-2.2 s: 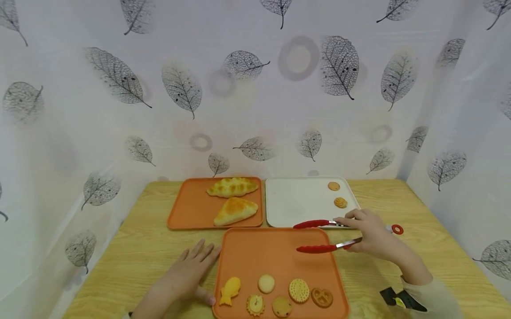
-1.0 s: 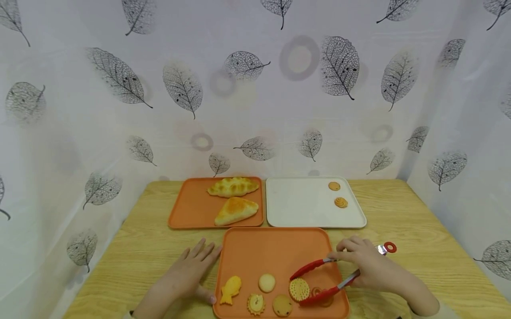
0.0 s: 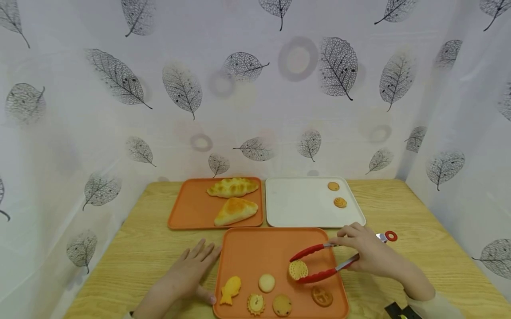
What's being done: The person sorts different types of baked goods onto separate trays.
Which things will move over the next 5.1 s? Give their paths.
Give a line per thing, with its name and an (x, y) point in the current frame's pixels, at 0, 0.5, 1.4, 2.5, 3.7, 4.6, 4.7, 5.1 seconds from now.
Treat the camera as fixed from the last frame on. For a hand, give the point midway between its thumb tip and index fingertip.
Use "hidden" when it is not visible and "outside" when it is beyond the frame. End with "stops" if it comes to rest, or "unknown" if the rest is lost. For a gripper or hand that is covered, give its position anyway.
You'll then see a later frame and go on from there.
red-tipped metal tongs: (335, 257) (342, 233) (347, 201) (346, 192) (352, 193) (357, 228) (357, 235) (362, 261)
round dotted yellow cracker: (298, 270) (306, 241) (314, 201) (317, 186) stops
right hand: (335, 257) (344, 233) (350, 203) (346, 192) (351, 194) (358, 231) (358, 238) (361, 261)

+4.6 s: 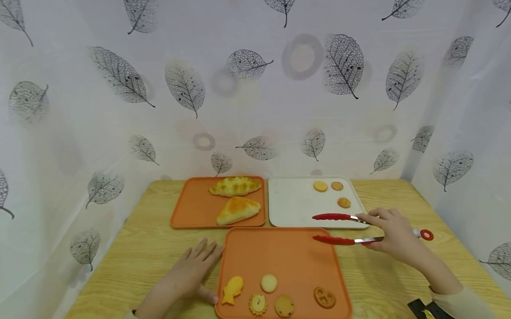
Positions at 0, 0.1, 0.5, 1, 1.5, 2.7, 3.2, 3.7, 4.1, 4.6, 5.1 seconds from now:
red-tipped metal tongs: (361, 229) (361, 237) (366, 263) (364, 283) (363, 284) (358, 255) (357, 231) (355, 218) (357, 212) (360, 209) (361, 209)
brown pretzel-shaped cookie: (325, 297) (325, 297) (325, 297) (325, 297) (325, 297) (319, 262) (320, 235) (320, 217) (322, 210) (326, 205) (326, 205)
right hand: (362, 233) (362, 239) (366, 263) (365, 281) (364, 285) (358, 255) (358, 234) (357, 220) (356, 213) (359, 210) (360, 210)

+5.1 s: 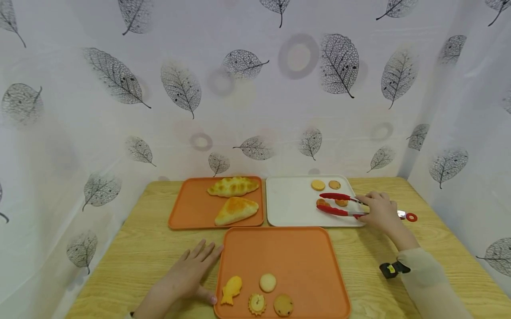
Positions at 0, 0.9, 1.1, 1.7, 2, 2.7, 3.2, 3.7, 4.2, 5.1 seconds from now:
red-tipped metal tongs: (358, 207) (337, 218) (330, 222) (310, 247) (303, 260) (302, 266) (302, 265) (308, 250) (324, 223) (333, 197)
plain pale round cookie: (267, 283) (267, 283) (267, 283) (267, 283) (267, 283) (268, 286) (268, 286) (272, 267) (286, 232) (299, 195)
right hand: (357, 208) (337, 219) (330, 225) (309, 247) (304, 258) (303, 265) (302, 265) (310, 250) (325, 224) (334, 198)

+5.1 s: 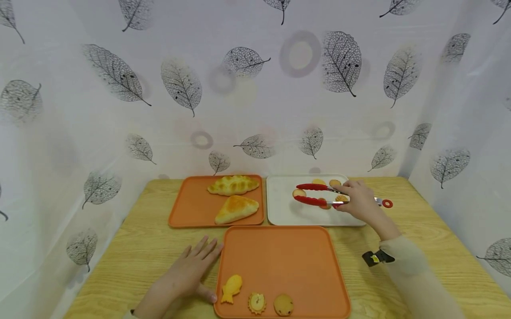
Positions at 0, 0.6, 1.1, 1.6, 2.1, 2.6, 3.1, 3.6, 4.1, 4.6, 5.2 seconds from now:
red-tipped metal tongs: (334, 197) (329, 189) (327, 187) (327, 186) (328, 189) (321, 205) (303, 229) (284, 249) (273, 261) (268, 264) (273, 257)
plain pale round cookie: (299, 194) (299, 187) stops
right hand: (335, 198) (330, 190) (328, 187) (327, 186) (328, 190) (320, 207) (302, 230) (286, 247) (272, 262) (268, 264) (275, 257)

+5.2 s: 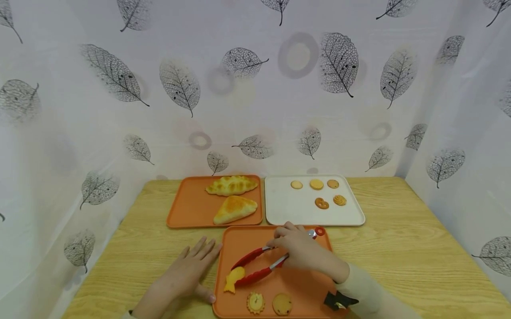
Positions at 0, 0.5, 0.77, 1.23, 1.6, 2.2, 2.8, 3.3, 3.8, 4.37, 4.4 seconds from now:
red-tipped metal tongs: (271, 257) (282, 245) (290, 236) (302, 216) (311, 207) (322, 204) (332, 204) (336, 203) (336, 199) (311, 218) (309, 220)
yellow fish-shaped cookie: (234, 278) (244, 261) (251, 246) (265, 220) (272, 207) (286, 200) (297, 203) stops
right hand: (273, 257) (284, 245) (292, 236) (305, 218) (313, 209) (324, 205) (333, 205) (336, 204) (335, 201) (312, 220) (310, 222)

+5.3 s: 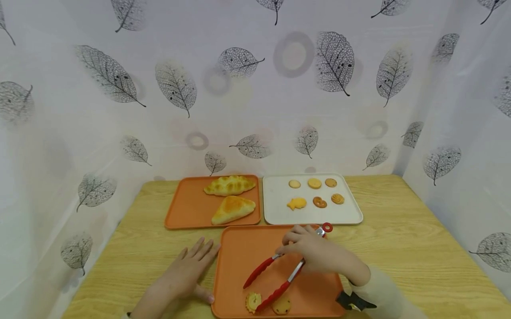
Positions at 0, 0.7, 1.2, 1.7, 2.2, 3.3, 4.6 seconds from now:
red-tipped metal tongs: (285, 268) (285, 269) (287, 262) (300, 237) (317, 216) (321, 190) (308, 185)
scalloped round cookie: (253, 302) (253, 302) (255, 291) (264, 258) (278, 225) (287, 189) (278, 185)
right hand: (286, 263) (287, 264) (290, 255) (301, 237) (319, 216) (324, 192) (308, 185)

